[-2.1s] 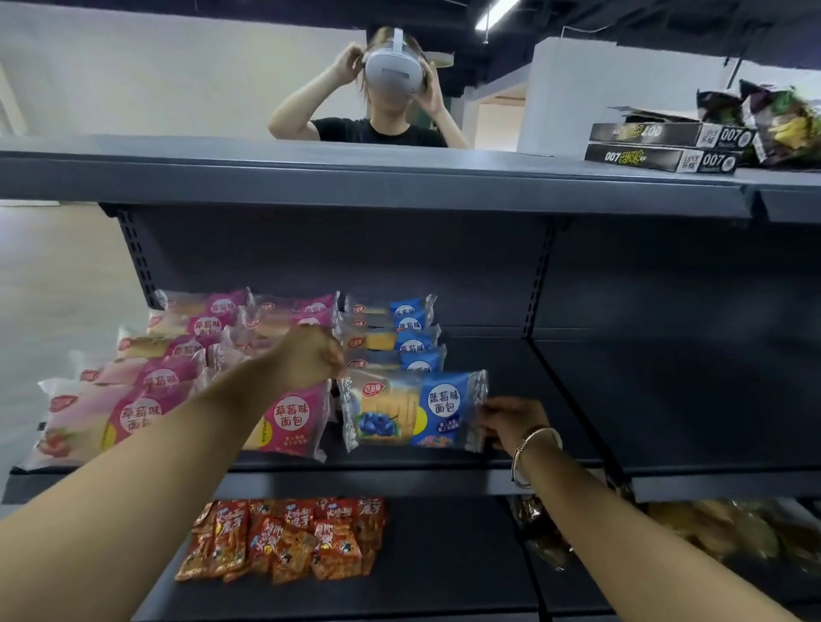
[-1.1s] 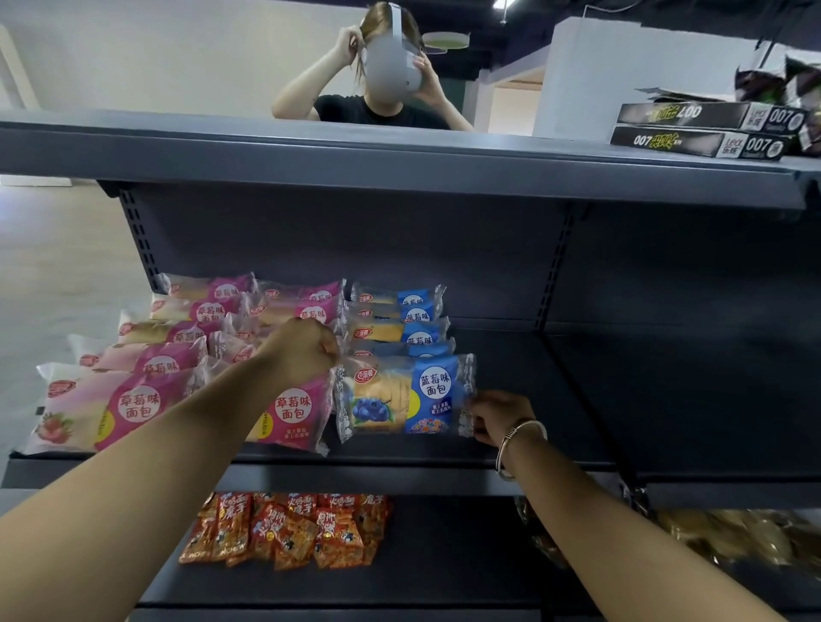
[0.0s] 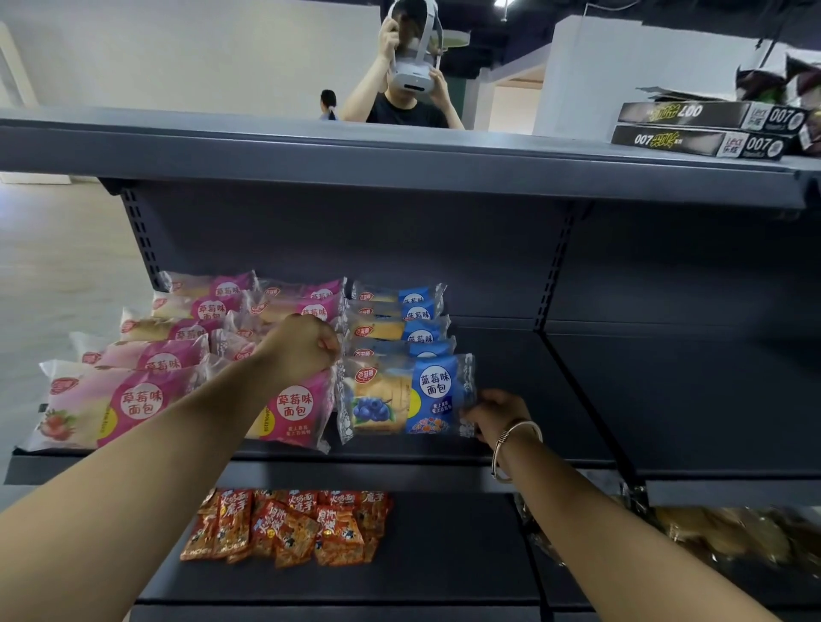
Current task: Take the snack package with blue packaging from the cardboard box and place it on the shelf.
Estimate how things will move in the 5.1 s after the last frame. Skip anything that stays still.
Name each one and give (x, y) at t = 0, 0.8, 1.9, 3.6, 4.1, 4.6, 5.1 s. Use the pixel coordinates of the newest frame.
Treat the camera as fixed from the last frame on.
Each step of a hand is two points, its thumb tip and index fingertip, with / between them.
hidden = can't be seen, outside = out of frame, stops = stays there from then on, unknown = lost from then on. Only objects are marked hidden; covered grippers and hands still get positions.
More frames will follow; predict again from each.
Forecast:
blue blueberry bread package: hidden hidden outside outside outside (311, 461) (471, 379)
left hand: (329, 350)/(338, 350) (328, 400)/(349, 341) outside outside outside (208, 420)/(214, 424) (384, 323)/(395, 335)
right hand: (461, 415)/(458, 404) (448, 479)/(510, 437) outside outside outside (404, 462)/(402, 448) (553, 423)/(548, 420)

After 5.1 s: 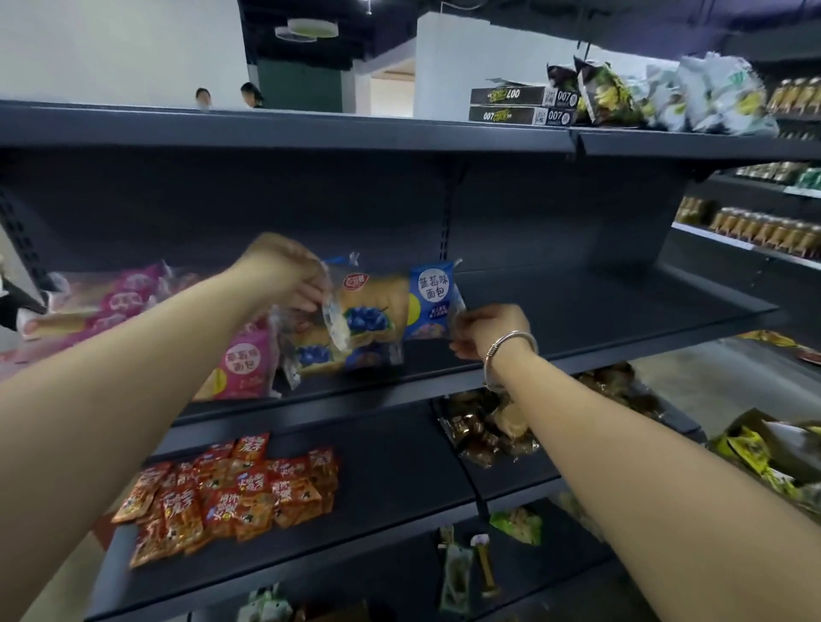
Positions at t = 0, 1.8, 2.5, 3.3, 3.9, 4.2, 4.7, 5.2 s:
blue blueberry bread package: (391, 305) (392, 279) (396, 278) stops
left hand: (314, 268)/(325, 275) (346, 248)/(343, 249) (357, 249)/(354, 236) (329, 273)/(323, 244) (141, 562)/(143, 542) outside outside outside
right hand: (456, 329)/(452, 325) (436, 271)/(435, 281) (432, 275)/(436, 287) (452, 289)/(461, 280) (261, 531)/(274, 540) outside outside outside

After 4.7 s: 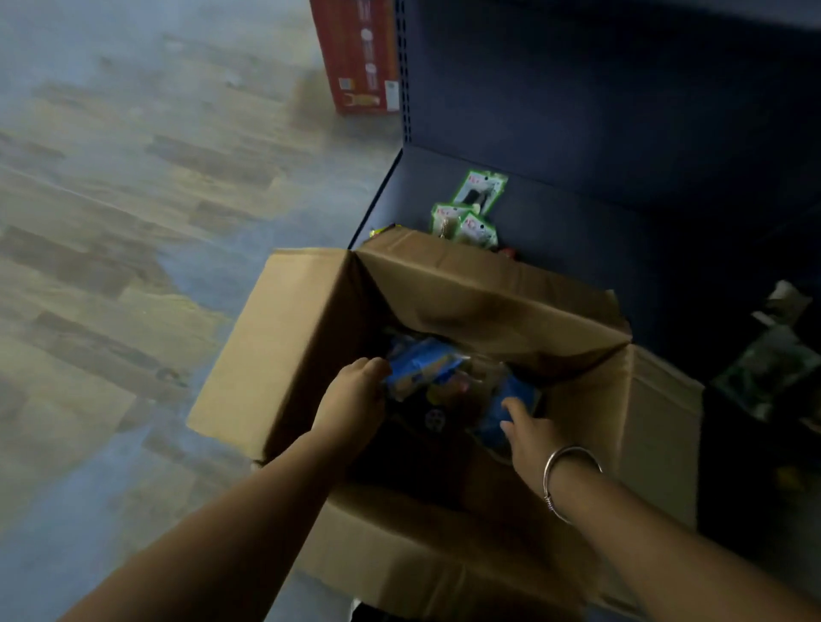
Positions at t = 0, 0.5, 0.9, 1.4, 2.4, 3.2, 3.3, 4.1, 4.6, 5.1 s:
blue blueberry bread package: (421, 367) (428, 357) (422, 368) (384, 96) hidden hidden hidden hidden hidden hidden
left hand: (375, 385)/(390, 366) (423, 391)/(420, 347) (401, 383)/(402, 372) (195, 203)/(241, 113) unknown
right hand: (502, 413)/(495, 396) (482, 410)/(488, 390) (514, 451)/(511, 435) outside/(726, 412) unknown

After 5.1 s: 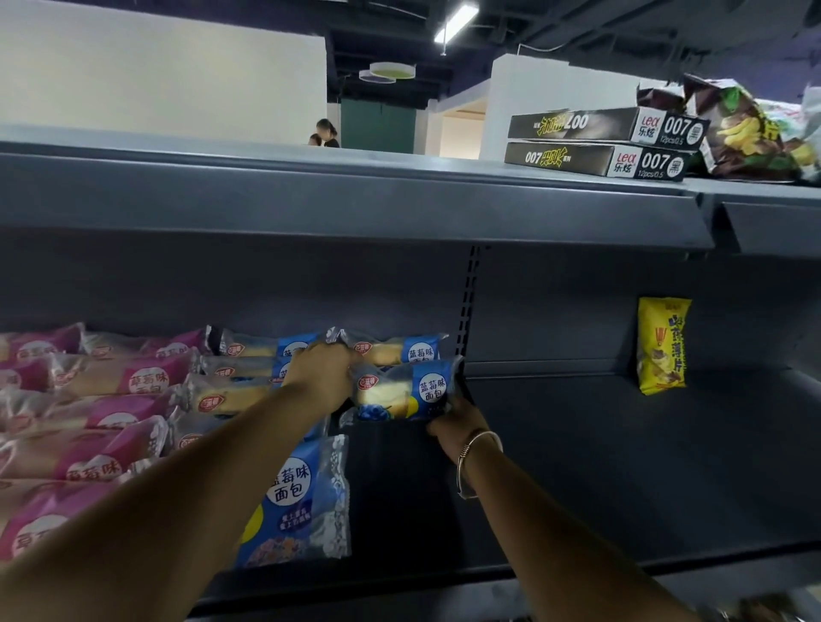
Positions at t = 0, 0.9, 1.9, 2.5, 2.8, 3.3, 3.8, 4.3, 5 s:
blue blueberry bread package: (402, 391) (397, 390) (400, 370) stops
left hand: (340, 366)/(369, 357) (344, 367)/(361, 353) (32, 611)/(118, 524) outside outside outside outside outside outside
right hand: (435, 431)/(429, 402) (423, 433)/(437, 388) outside outside outside outside outside outside outside

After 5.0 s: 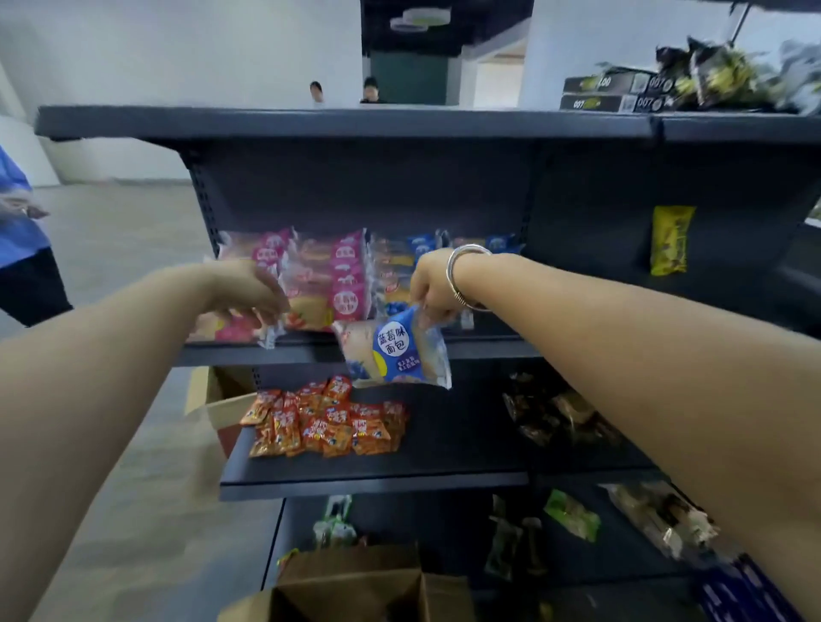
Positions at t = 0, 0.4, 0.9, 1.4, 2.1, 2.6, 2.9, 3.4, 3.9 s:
blue blueberry bread package: (393, 350) (441, 312) (497, 265) (508, 251) (502, 264) (496, 268) (495, 270) stops
left hand: (278, 307)/(286, 307) (364, 296)/(383, 283) (455, 248)/(450, 252) (463, 235)/(465, 244) (457, 251)/(464, 254) (449, 251)/(449, 257) (448, 251)/(450, 257) (455, 247)/(454, 231) (399, 248)/(407, 221)
right hand: (424, 322)/(438, 314) (480, 279)/(488, 281) (529, 238)/(537, 256) (539, 274)/(532, 282) (532, 285)/(532, 295) (519, 295)/(520, 303) (520, 296)/(520, 303) (522, 289)/(525, 298) (531, 304)/(540, 296)

